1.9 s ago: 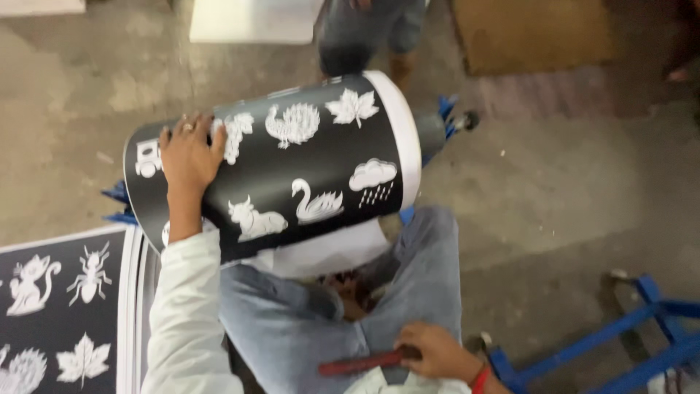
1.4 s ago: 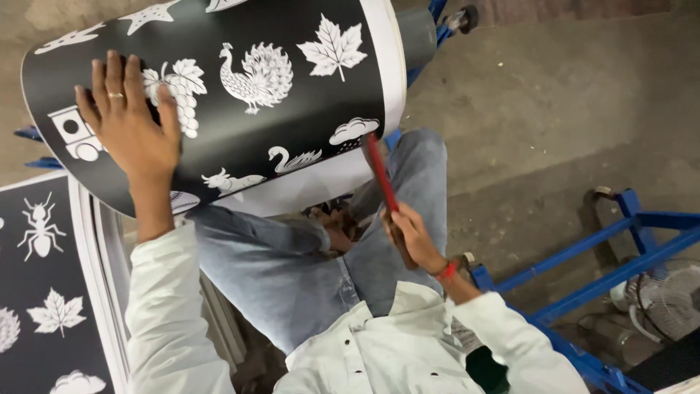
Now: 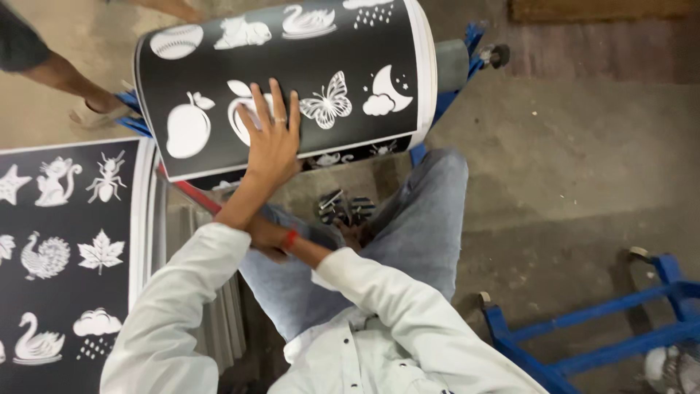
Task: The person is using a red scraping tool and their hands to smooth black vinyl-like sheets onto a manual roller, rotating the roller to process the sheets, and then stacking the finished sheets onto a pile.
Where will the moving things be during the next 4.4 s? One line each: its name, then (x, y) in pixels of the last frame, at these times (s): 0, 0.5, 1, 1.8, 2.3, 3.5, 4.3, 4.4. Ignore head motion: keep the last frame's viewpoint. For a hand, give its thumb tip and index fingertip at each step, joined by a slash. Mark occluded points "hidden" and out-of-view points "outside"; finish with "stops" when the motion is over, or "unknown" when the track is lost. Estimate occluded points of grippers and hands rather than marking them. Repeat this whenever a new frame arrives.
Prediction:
red blade tool with wooden handle: (217, 209) (346, 189) (410, 147) (326, 153) (407, 122) (366, 134) (361, 157) (302, 183)
bunch of black printed sheets: (279, 88) (209, 33) (227, 77) (220, 39) (216, 39) (198, 11) (244, 81) (246, 82)
roll of black printed sheets on a roller: (290, 104) (274, 103) (281, 127) (281, 107) (290, 95) (283, 83) (304, 138) (312, 137)
left hand: (299, 154)/(291, 89) (223, 30)/(220, 14) (250, 120)/(231, 77) (212, 63)/(210, 30) (228, 70)/(207, 22) outside (277, 149)/(263, 102) (282, 150)/(262, 101)
right hand: (227, 222)/(223, 219) (342, 194)/(337, 192) (404, 146)/(399, 143) (322, 153)/(316, 158) (405, 118)/(396, 119) (362, 132)/(355, 140) (350, 143)/(347, 140) (300, 169)/(299, 173)

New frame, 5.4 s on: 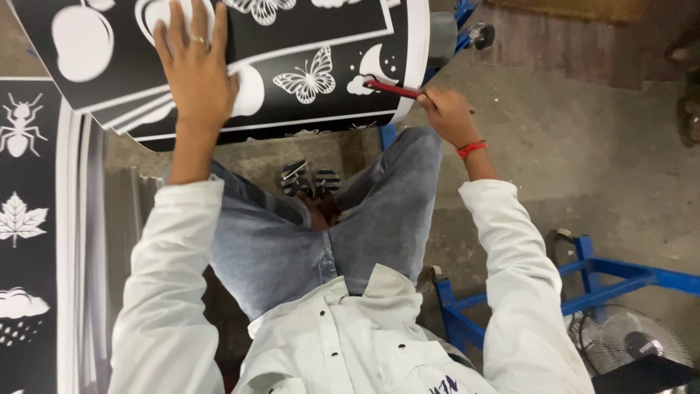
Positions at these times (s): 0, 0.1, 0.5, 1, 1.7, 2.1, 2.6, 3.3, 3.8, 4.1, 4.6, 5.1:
red blade tool with wooden handle: (416, 96) (418, 84) (425, 67) (411, 111) (412, 129) (368, 104) (373, 182) (407, 101) (367, 149) (364, 145) (368, 114) (373, 88)
bunch of black printed sheets: (219, 33) (212, 18) (223, 14) (222, 23) (226, 27) (232, 27) (237, 31) (222, 12) outside outside outside (188, 9)
roll of black printed sheets on a roller: (268, 88) (268, 88) (268, 88) (268, 88) (268, 88) (268, 88) (268, 88) (256, 87) (228, 47) (230, 59) (243, 63) (247, 81)
left hand: (231, 73)/(219, 10) (221, 48)/outside (231, 40)/outside (234, 47)/outside (241, 49)/outside (242, 43)/outside (242, 39)/outside (225, 48)/(216, 6) outside (178, 2)/outside (170, 31)/outside (196, 41)/outside
right hand: (419, 98)/(427, 102) (421, 84)/(428, 90) (427, 70)/(430, 83) (413, 116)/(421, 123) (414, 128)/(423, 134) (360, 113)/(369, 93) (383, 182)/(376, 174) (387, 101)/(381, 103) (356, 150)/(352, 154) (364, 144)/(348, 153) (365, 113)/(354, 114) (359, 84)/(350, 88)

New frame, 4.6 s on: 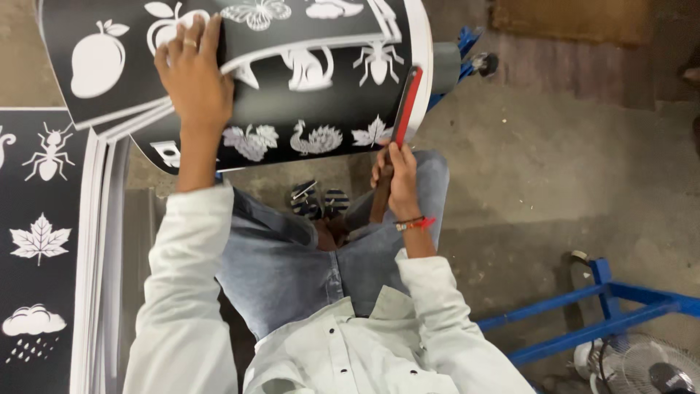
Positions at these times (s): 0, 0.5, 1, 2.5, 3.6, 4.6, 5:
red blade tool with wooden handle: (397, 144) (401, 120) (313, 148) (304, 175) (425, 76) (403, 151) (379, 123)
bunch of black printed sheets: (219, 38) (235, 53) (218, 29) (241, 68) (231, 34) (251, 49) (250, 53)
roll of black printed sheets on a roller: (279, 98) (281, 115) (281, 96) (314, 139) (278, 90) stops
left hand: (218, 73)/(212, 19) (239, 81)/(241, 38) (213, 64)/(208, 21) (247, 127)/(250, 81) (235, 39)/(241, 29) (250, 66)/(257, 24) (249, 61)/(256, 29)
right hand: (394, 144)/(383, 145) (387, 117)/(379, 120) (307, 148)/(303, 161) (295, 159)/(292, 167) (429, 74)/(441, 88) (399, 147)/(414, 147) (380, 134)/(384, 122)

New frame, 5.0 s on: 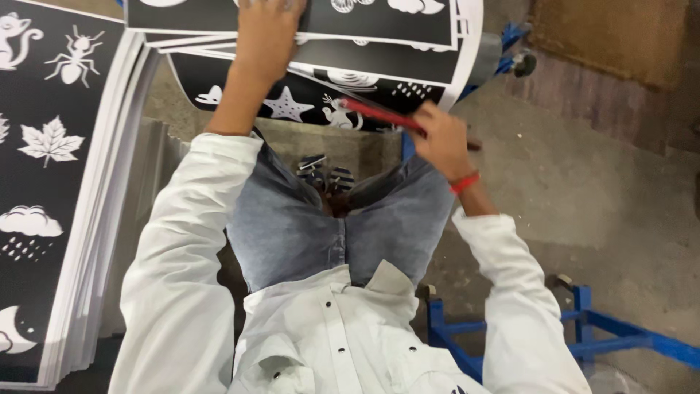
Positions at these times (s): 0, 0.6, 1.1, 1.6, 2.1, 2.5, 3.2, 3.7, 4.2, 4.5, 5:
red blade tool with wooden handle: (407, 123) (413, 134) (402, 138) (403, 144) (430, 130) (439, 98) (360, 146) (340, 167) (365, 129) (379, 178) (395, 169)
bunch of black printed sheets: (290, 22) (296, 31) outside outside outside outside (271, 15) (268, 31) outside outside outside
roll of black printed sheets on a roller: (312, 71) (312, 98) (291, 27) (317, 56) (321, 51) (312, 62) (318, 104) (308, 113) (306, 71) (294, 28) (311, 55)
left hand: (287, 30)/outside (304, 85)/(305, 25) outside (276, 28)/outside (273, 6)/outside (276, 18)/outside (264, 73)/(279, 40) (274, 106)/(277, 56) (254, 29)/outside outside (256, 9)/outside
right hand: (405, 133)/(412, 122) (420, 113)/(412, 118) (389, 144)/(383, 146) (400, 146)/(382, 154) (427, 126)/(415, 125) (439, 94)/(429, 96) (381, 128)/(363, 134) (331, 158)/(332, 171) (354, 132)/(354, 151) (372, 174)/(370, 189) (389, 167)/(383, 180)

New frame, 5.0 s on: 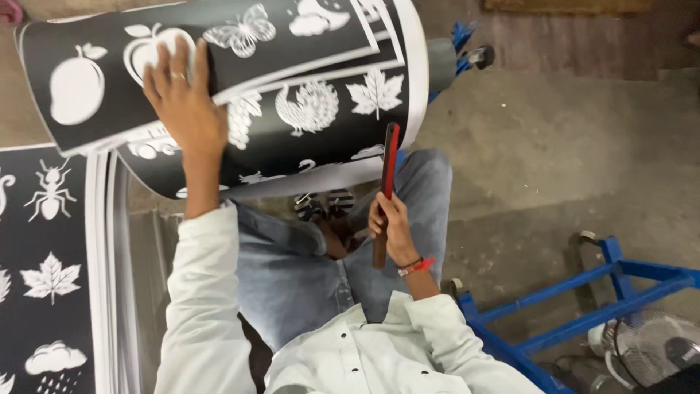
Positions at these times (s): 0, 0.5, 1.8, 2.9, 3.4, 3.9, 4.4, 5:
red blade tool with wooden handle: (386, 195) (405, 136) (364, 173) (285, 181) (391, 149) (356, 158) (386, 120) (413, 124)
bunch of black printed sheets: (202, 55) (214, 65) (213, 55) (232, 83) (228, 81) (223, 84) (227, 69) (219, 60)
roll of black printed sheets on a roller: (273, 123) (281, 126) (273, 128) (293, 148) (285, 134) (272, 127) stops
left hand: (214, 93)/(201, 40) (232, 107)/(216, 58) (223, 95)/(208, 40) (243, 144)/(249, 96) (240, 135)/(242, 90) (242, 138)/(240, 85) (234, 114)/(241, 70) (230, 93)/(228, 48)
right hand: (380, 195)/(378, 208) (403, 130)/(394, 140) (362, 173)/(358, 186) (271, 156)/(271, 166) (395, 153)/(378, 157) (348, 154)/(335, 164) (389, 127)/(393, 128) (415, 130)/(420, 136)

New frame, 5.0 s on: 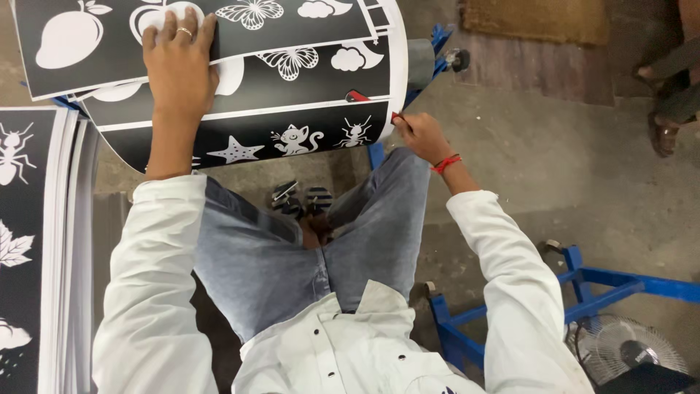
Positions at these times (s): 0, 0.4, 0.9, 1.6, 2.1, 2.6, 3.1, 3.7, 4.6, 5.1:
red blade tool with wooden handle: (394, 115) (386, 172) (372, 133) (378, 183) (364, 168) (355, 189) (350, 185) (371, 122) (288, 174) (318, 152)
bunch of black printed sheets: (197, 31) (190, 29) (195, 32) (193, 41) (202, 86) outside (154, 56) (166, 43) (165, 68) (199, 7)
roll of black printed sheets on a roller: (252, 93) (252, 93) (252, 93) (252, 93) (246, 158) (215, 70) (227, 125) (225, 112) (237, 136) (273, 91)
left hand: (207, 67)/(207, 19) (199, 59)/(200, 13) (205, 63)/(202, 19) (199, 71)/(201, 28) (203, 136)/(208, 97) outside (178, 105)/(162, 61) (183, 88)/(172, 35) (186, 131)/(181, 81) (176, 24)/outside
right hand: (395, 121)/(399, 127) (382, 174)/(392, 170) (369, 137)/(370, 131) (365, 193)/(366, 188) (350, 156)/(350, 179) (338, 186)/(340, 199) (342, 181)/(332, 189) (374, 117)/(361, 119) (284, 152)/(278, 161) (313, 149)/(318, 165)

